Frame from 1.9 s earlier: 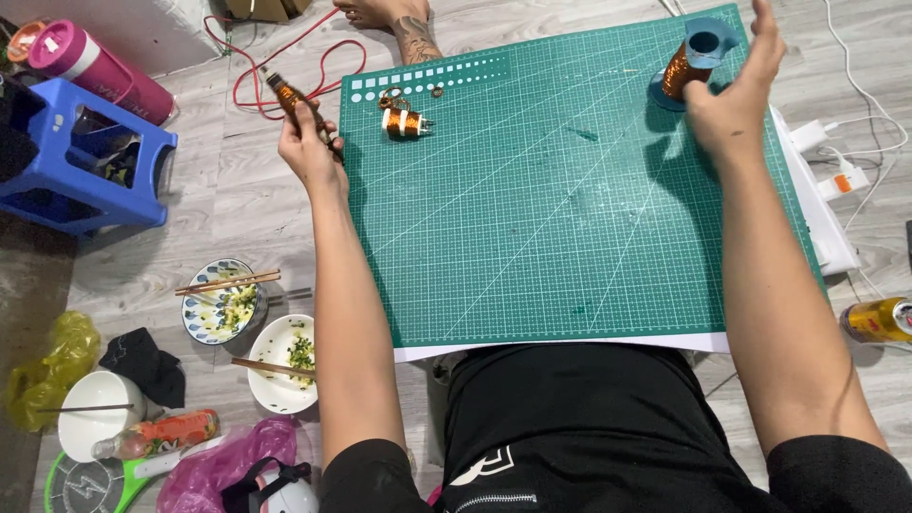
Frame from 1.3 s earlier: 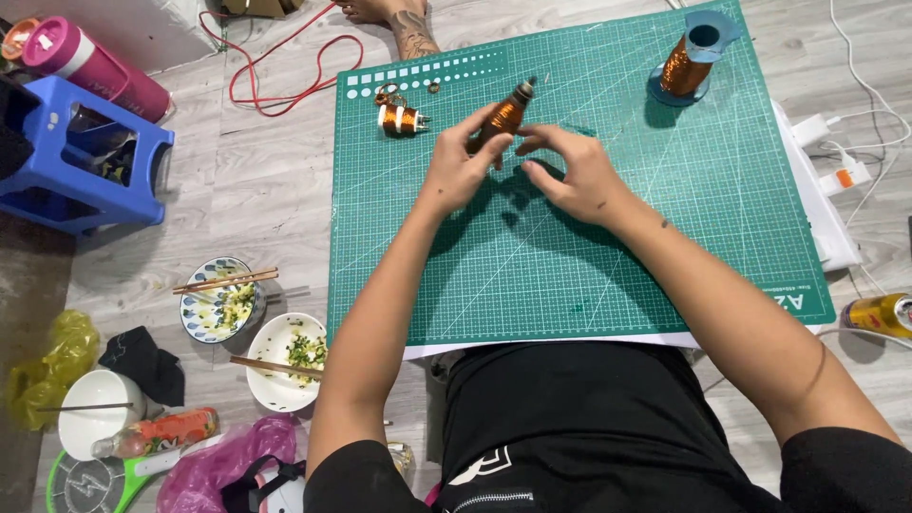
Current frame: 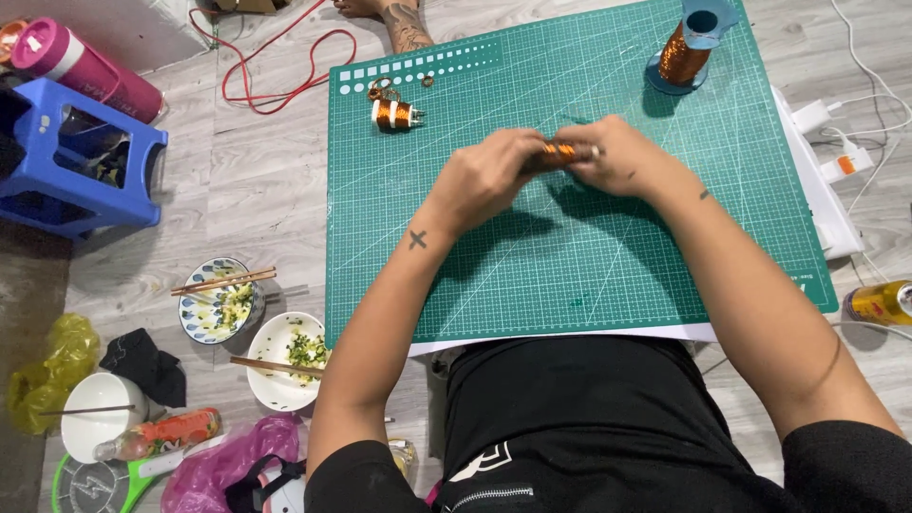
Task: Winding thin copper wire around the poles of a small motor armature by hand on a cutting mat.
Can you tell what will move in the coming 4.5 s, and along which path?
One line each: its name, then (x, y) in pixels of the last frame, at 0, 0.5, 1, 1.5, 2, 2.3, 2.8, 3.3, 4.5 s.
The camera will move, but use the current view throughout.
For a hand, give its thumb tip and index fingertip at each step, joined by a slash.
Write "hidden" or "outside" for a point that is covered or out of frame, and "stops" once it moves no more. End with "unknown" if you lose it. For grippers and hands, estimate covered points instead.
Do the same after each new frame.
brown motor armature with copper windings: (549, 154) (547, 154) (542, 152) (517, 136) (513, 135) (515, 134) (522, 147) (508, 143) (508, 164)
thin copper wire strand: hidden hidden hidden hidden (552, 141) (549, 146) (561, 120) (592, 103) hidden
left hand: (540, 157)/(537, 142) (540, 147)/(531, 152) (535, 163)/(549, 124) (528, 156)/(519, 111) (527, 157)/(519, 110) (530, 155)/(514, 110) (532, 167)/(525, 128) (516, 168)/(508, 115) (516, 187)/(520, 137)
right hand: (568, 155)/(567, 154) (569, 132)/(559, 133) (594, 158)/(561, 138) (563, 150)/(556, 147) (564, 154)/(555, 151) (565, 155)/(556, 149) (581, 125)/(561, 115) (629, 115)/(601, 100) (545, 189)/(520, 116)

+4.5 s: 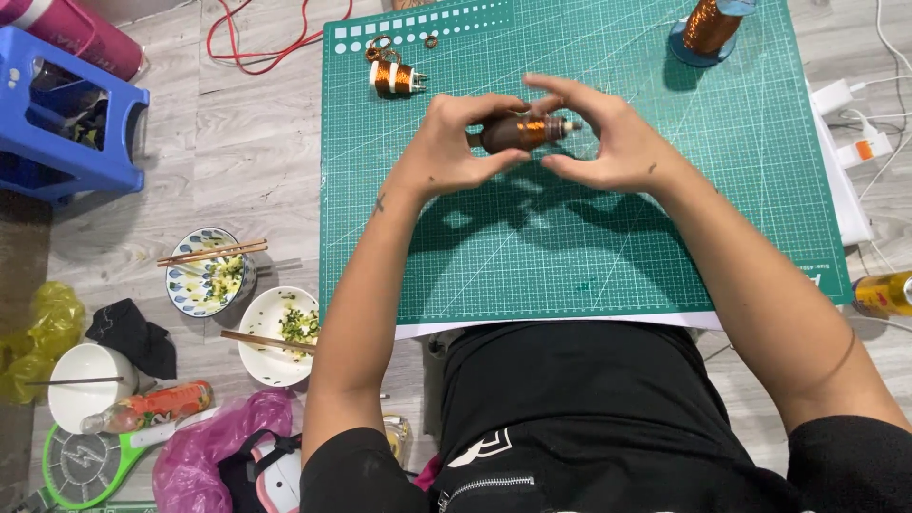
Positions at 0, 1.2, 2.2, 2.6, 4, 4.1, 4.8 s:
brown motor armature with copper windings: (513, 134) (437, 89) (430, 79) (451, 97) (459, 123) (452, 120) (419, 95)
thin copper wire strand: hidden (593, 72) (579, 85) (559, 83) (551, 106) (550, 114) (555, 108)
left hand: (521, 160)/(528, 105) (442, 96)/(445, 75) (451, 77)/(449, 54) (484, 96)/(488, 64) (460, 117)/(495, 72) (449, 99)/(489, 89) (407, 54)/(437, 61)
right hand: (552, 163)/(528, 80) outside (739, 20)/(705, 25) (700, 34)/(670, 33) (586, 106)/(570, 99) (582, 112)/(566, 113) (581, 116)/(577, 120)

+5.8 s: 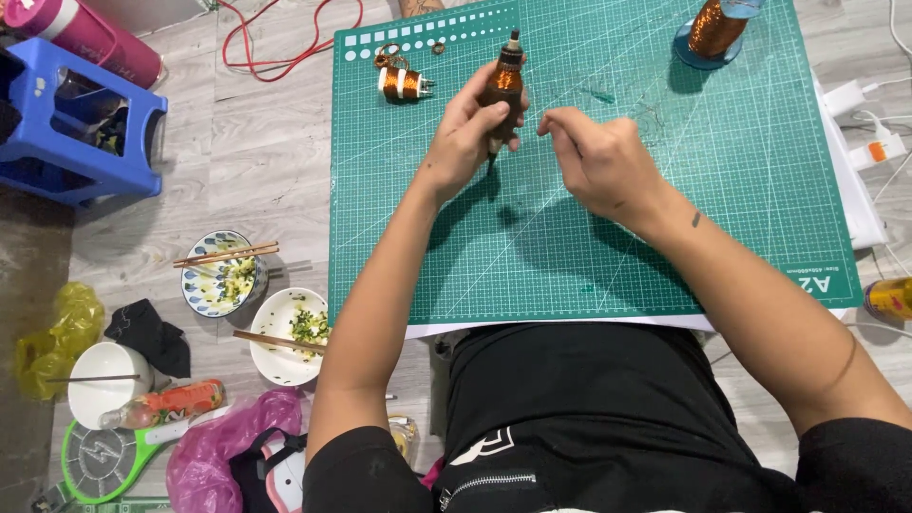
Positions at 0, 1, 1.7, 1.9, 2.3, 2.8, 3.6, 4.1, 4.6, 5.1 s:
brown motor armature with copper windings: (502, 100) (534, 87) (520, 75) (534, 93) (549, 128) (555, 147) (528, 105) (510, 69) (520, 147) (542, 177)
thin copper wire strand: (627, 114) (636, 130) (571, 101) (575, 99) (580, 94) (576, 92) (549, 132) (540, 135) (570, 96) (566, 104)
left hand: (505, 110)/(514, 54) (516, 99)/(505, 58) (493, 91)/(488, 69) (513, 105)/(506, 83) (532, 136)/(527, 87) (550, 153)/(538, 124) (522, 115)/(506, 113) (499, 79)/(506, 80) (501, 142)/(503, 160) (532, 172)/(526, 183)
right hand: (555, 129)/(544, 126) (541, 150)/(534, 144) (565, 115)/(575, 149) (571, 111)/(578, 133) (591, 90)/(606, 107) (596, 83)/(610, 108) (552, 134)/(560, 139) (549, 140)/(543, 138) (565, 129)/(561, 123) (573, 113)/(565, 108)

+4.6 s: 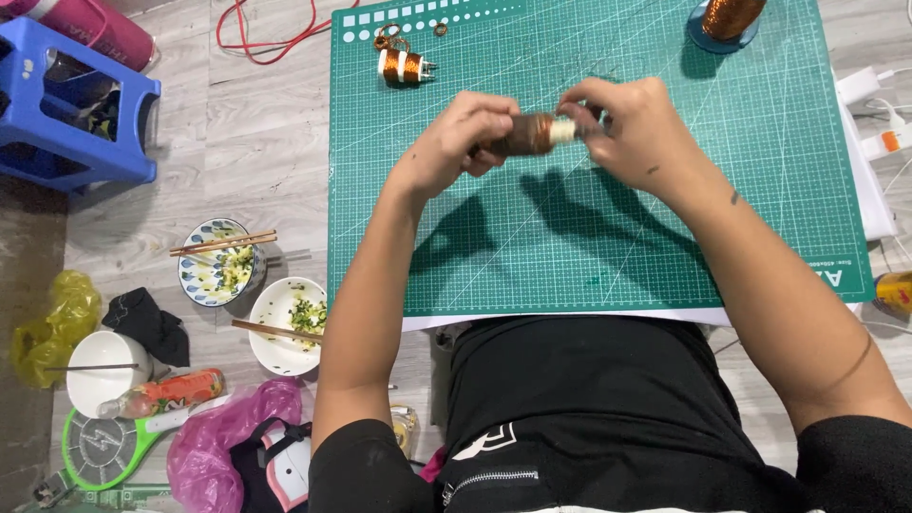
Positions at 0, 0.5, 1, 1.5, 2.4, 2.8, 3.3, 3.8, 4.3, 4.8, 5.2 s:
brown motor armature with copper windings: (524, 134) (546, 166) (518, 79) (501, 42) (422, 24) (383, 23) (348, 9) (534, 66) (504, 50) (429, 25) (437, 26)
thin copper wire strand: (577, 80) (573, 88) (586, 102) (577, 99) (540, 110) (540, 123) (579, 97) (542, 121) (531, 117) (551, 101) (565, 100)
left hand: (505, 128)/(507, 148) (537, 161)/(529, 172) (508, 82)/(508, 107) (502, 56)/(500, 84) (413, 27)/(447, 35) (371, 18)/(402, 37) (346, 12)/outside (537, 88)/(544, 70) (510, 64)/(514, 58) (430, 31)/(441, 53) (442, 39)/(448, 58)
right hand: (572, 115)/(568, 109) (580, 98)/(573, 93) (556, 129)/(553, 123) (558, 124)/(552, 121) (550, 130)/(540, 125) (548, 158)/(532, 156) (551, 192)/(528, 145) (542, 132)/(558, 111) (536, 148)/(556, 124) (524, 188)/(526, 159) (513, 183)/(507, 98)

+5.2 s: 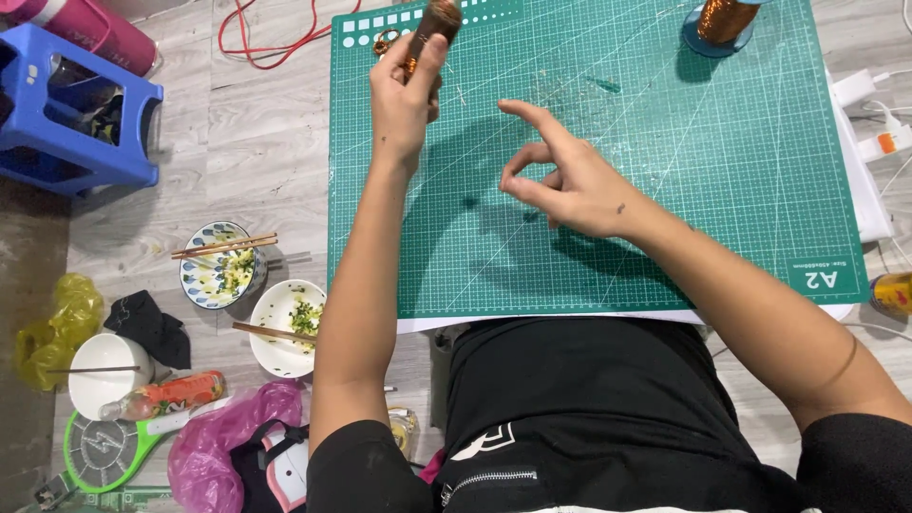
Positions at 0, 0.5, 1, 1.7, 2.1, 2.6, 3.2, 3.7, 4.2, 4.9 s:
brown motor armature with copper windings: (436, 30) (436, 31) (502, 128) (531, 105) (497, 83) (515, 132) (524, 175) (507, 90) (518, 141) (508, 127)
thin copper wire strand: (563, 103) (555, 102) (572, 91) (580, 75) (587, 100) (634, 98) (550, 137) (535, 137) (553, 119) (540, 147)
left hand: (441, 42)/(447, 62) (425, 42)/(455, 58) (488, 135)/(501, 146) (526, 127)/(520, 135) (493, 101)/(495, 110) (513, 147)/(501, 159) (521, 194)/(503, 188) (508, 111)/(497, 124) (531, 177)/(518, 154) (513, 158)/(491, 150)
right hand: (511, 185)/(505, 100) (541, 155)/(549, 193) (576, 96)/(571, 115) (568, 122)/(573, 123) (539, 171)/(539, 169) (543, 148)/(549, 130) (552, 132)/(558, 127) (539, 156)/(537, 151) (561, 140)/(550, 123) (545, 153)/(545, 153)

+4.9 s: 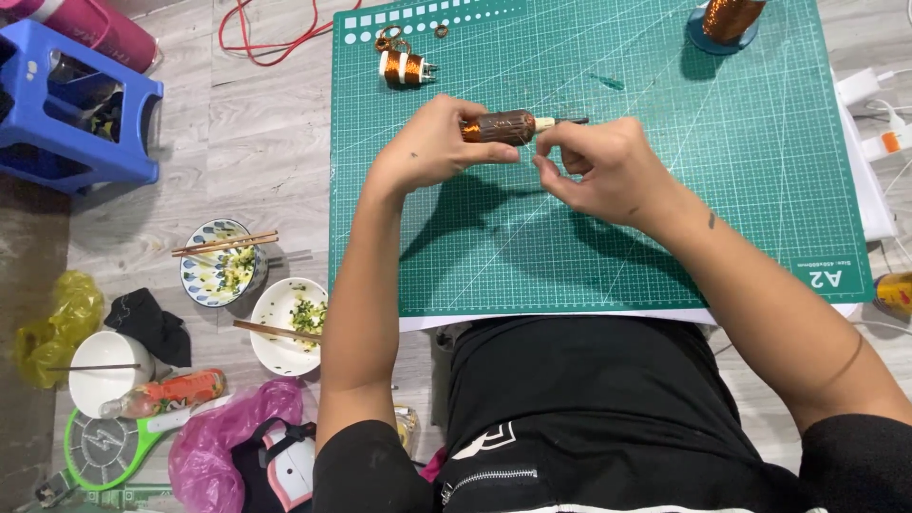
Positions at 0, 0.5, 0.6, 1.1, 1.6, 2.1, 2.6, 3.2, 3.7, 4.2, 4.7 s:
brown motor armature with copper windings: (506, 127) (506, 85) (504, 81) (490, 76) (519, 99) (531, 129) (545, 128) (518, 77) (543, 137) (529, 101) (520, 82)
thin copper wire strand: (539, 147) (532, 141) (537, 132) (549, 105) (569, 90) (577, 81) (557, 104) (534, 130) (559, 109) hidden hidden
left hand: (511, 158)/(489, 150) (524, 109)/(526, 94) (527, 103)/(527, 85) (478, 64)/(517, 80) (511, 108)/(541, 73) (519, 148)/(542, 99) (534, 162)/(533, 97) (527, 98)/(507, 48) (535, 157)/(543, 108) (511, 119)/(515, 62) (503, 97)/(510, 45)
right hand: (543, 154)/(543, 153) (541, 156)/(537, 152) (549, 143)/(545, 136) (561, 106)/(566, 105) (582, 89)/(584, 85) (590, 75)/(593, 71) (566, 111)/(561, 106) (551, 145)/(533, 143) (569, 112)/(556, 111) (570, 140)/(558, 148) (546, 141)/(546, 121)

